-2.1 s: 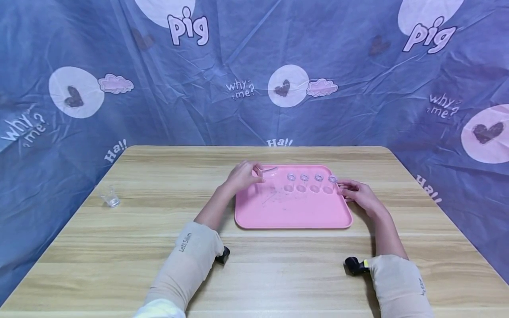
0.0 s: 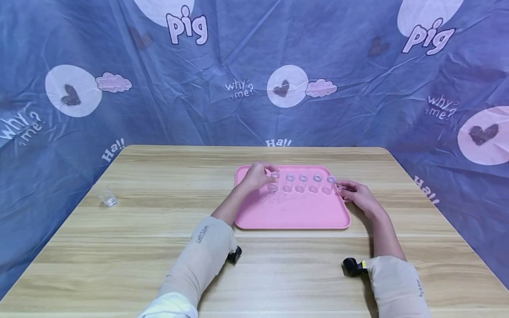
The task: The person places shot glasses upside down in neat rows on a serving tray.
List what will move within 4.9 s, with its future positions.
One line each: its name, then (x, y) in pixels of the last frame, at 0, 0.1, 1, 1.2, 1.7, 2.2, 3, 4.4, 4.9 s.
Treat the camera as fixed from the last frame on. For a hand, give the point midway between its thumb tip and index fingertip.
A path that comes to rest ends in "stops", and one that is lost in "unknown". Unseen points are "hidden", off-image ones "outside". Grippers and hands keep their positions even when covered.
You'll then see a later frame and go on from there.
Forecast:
left hand: (282, 176) (283, 176) (283, 177) (283, 176) (266, 170) (225, 164) (150, 167) (107, 194) (110, 202)

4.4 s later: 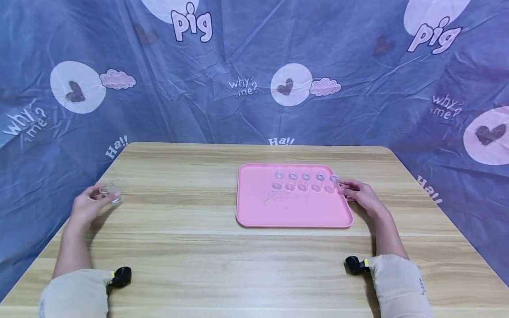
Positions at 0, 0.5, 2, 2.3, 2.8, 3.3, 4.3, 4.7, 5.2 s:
clear shot glass: (113, 193) (112, 193) (112, 194) (112, 193) (114, 189) (124, 182) (150, 173) (163, 170) (181, 167)
left hand: (111, 191) (114, 199) (113, 201) (114, 200) (116, 194) (126, 184) (153, 177) (168, 174) (185, 172)

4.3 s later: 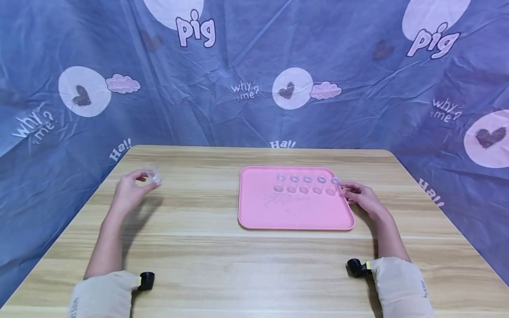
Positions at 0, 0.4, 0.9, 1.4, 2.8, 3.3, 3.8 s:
clear shot glass: (154, 175) (166, 172) (184, 168) (197, 166) (240, 166) (249, 168) (257, 170)
left hand: (157, 179) (171, 176) (188, 174) (202, 172) (243, 169) (254, 173) (260, 176)

